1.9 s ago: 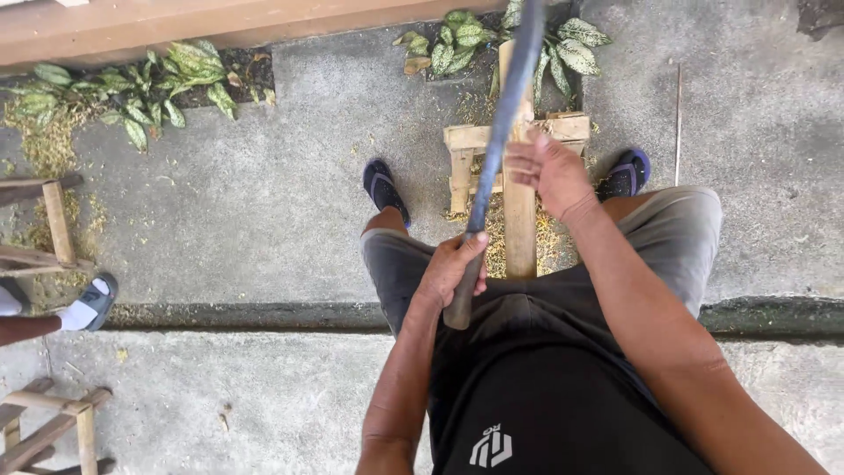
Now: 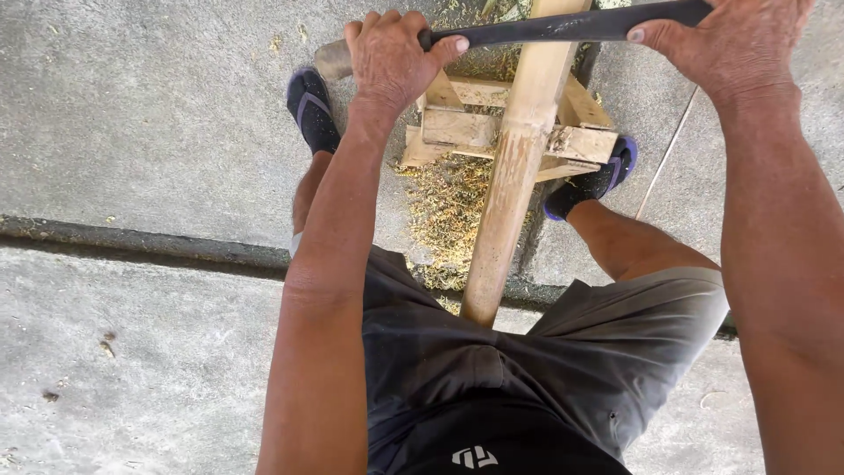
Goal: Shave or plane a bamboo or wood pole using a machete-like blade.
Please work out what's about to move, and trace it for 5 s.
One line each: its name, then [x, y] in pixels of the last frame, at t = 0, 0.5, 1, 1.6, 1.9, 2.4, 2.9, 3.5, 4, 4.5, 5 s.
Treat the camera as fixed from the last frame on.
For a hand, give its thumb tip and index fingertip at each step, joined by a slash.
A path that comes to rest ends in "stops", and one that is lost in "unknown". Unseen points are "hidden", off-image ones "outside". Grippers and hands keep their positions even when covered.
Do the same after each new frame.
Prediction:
machete with dark blade and wooden handle: [554, 28] [539, 73] [556, 13] [546, 92] [537, 108] [536, 107] [540, 114] [551, 125] [528, 189] [522, 225] [430, 226]
pale bamboo pole: [520, 156] [520, 156] [520, 156] [520, 156] [520, 156] [520, 156] [520, 156] [520, 156] [520, 156] [529, 163] [535, 149]
left hand: [466, 49]/[425, 40] [456, 83]/[418, 76] [484, 23]/[443, 6] [468, 94]/[435, 77] [465, 106]/[428, 85] [463, 106]/[420, 94] [467, 118]/[425, 108] [479, 130]/[431, 126] [443, 234]/[430, 200] [485, 336]/[461, 312] [462, 267]/[456, 266]
right hand: [640, 47]/[686, 11] [637, 101]/[679, 84] [676, 15]/[713, 5] [632, 116]/[678, 116] [618, 146]/[658, 142] [616, 143]/[646, 135] [626, 130]/[652, 122] [609, 156]/[638, 154] [596, 197]/[632, 182] [526, 262]/[552, 233] [522, 268]/[543, 234]

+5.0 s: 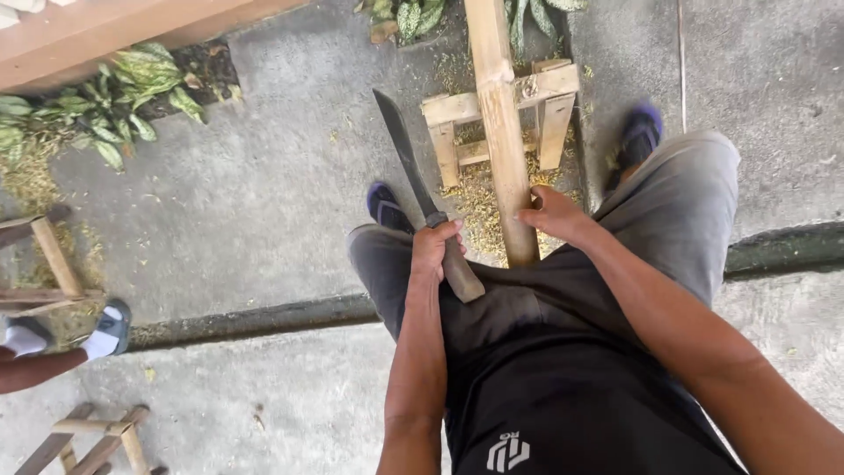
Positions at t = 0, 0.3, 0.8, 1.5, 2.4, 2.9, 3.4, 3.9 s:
machete with dark blade and wooden handle: [422, 195] [427, 178] [439, 168] [440, 208] [443, 207] [440, 209] [441, 225] [425, 187]
pale bamboo pole: [502, 129] [503, 129] [508, 131] [508, 151] [498, 150] stops
left hand: [458, 222]/[456, 227] [458, 206]/[457, 214] [468, 197]/[467, 205] [475, 231]/[472, 234] [479, 232]/[476, 236] [471, 228]/[470, 233] [468, 242]/[467, 246] [465, 221]/[458, 225]
right hand: [517, 215]/[531, 188] [505, 191]/[501, 189] [492, 202]/[517, 183] [526, 219]/[542, 190] [703, 179]/[699, 173] [679, 180]/[675, 168] [656, 187]/[658, 175] [635, 174]/[639, 165]

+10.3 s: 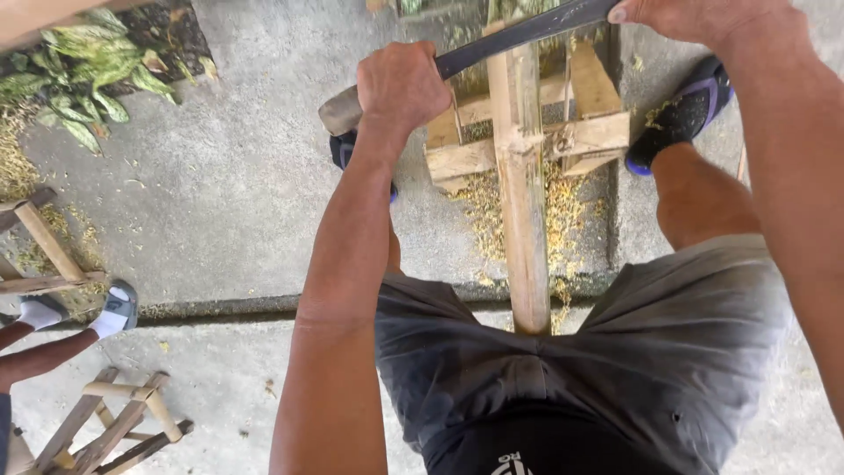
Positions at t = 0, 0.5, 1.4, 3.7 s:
machete with dark blade and wooden handle: [527, 30] [535, 73] [529, 4] [543, 54]
left hand: [429, 80]/[426, 73] [434, 108]/[432, 108] [473, 32]/[429, 56] [470, 83]/[432, 106]

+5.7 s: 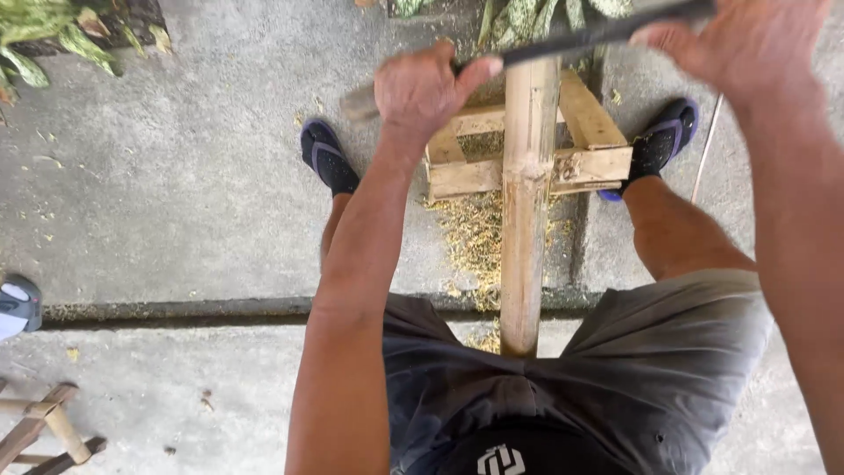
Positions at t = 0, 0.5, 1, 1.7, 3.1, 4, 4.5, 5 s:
machete with dark blade and wooden handle: [574, 41] [567, 24] [567, 37] [578, 42] [570, 114] [586, 51] [582, 9] [593, 22]
left hand: [493, 70]/[445, 83] [492, 69]/[446, 83] [495, 68]/[446, 82] [491, 73]/[444, 85] [485, 118]/[440, 114] [501, 72]/[448, 73] [500, 42]/[446, 58] [512, 60]/[452, 73]

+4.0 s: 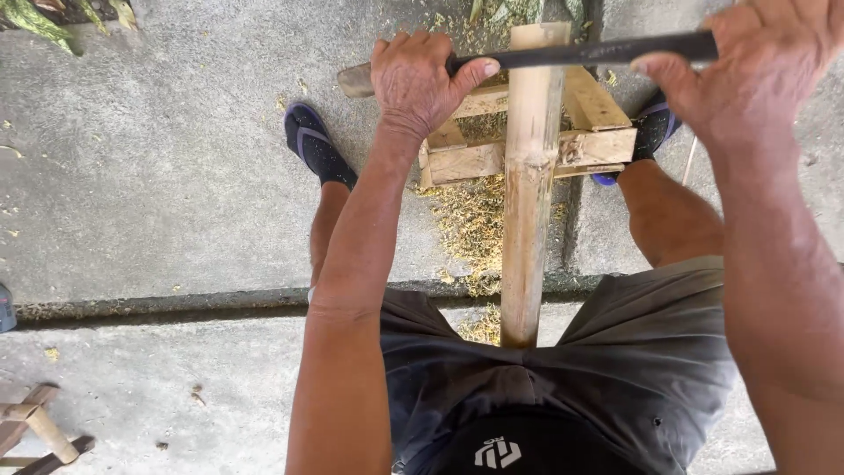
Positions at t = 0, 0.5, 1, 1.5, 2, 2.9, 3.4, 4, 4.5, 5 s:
machete with dark blade and wooden handle: [580, 54] [576, 12] [587, 25] [586, 98] [575, 117] [581, 121] [578, 78] [572, 127] [557, 192] [450, 218]
left hand: [496, 76]/[442, 76] [494, 46]/[439, 60] [507, 64]/[446, 76] [492, 125]/[443, 122] [479, 126]/[441, 112] [483, 142]/[446, 123] [501, 100]/[448, 85] [496, 136]/[448, 120] [497, 231]/[446, 217] [502, 294]/[485, 290]
right hand: [656, 76]/[699, 55] [646, 74]/[711, 67] [656, 16]/[688, 18] [636, 126]/[685, 111] [642, 128]/[690, 131] [631, 154]/[684, 154] [652, 111]/[697, 85] [627, 156]/[674, 136] [605, 200]/[648, 174] [550, 194]/[616, 141]

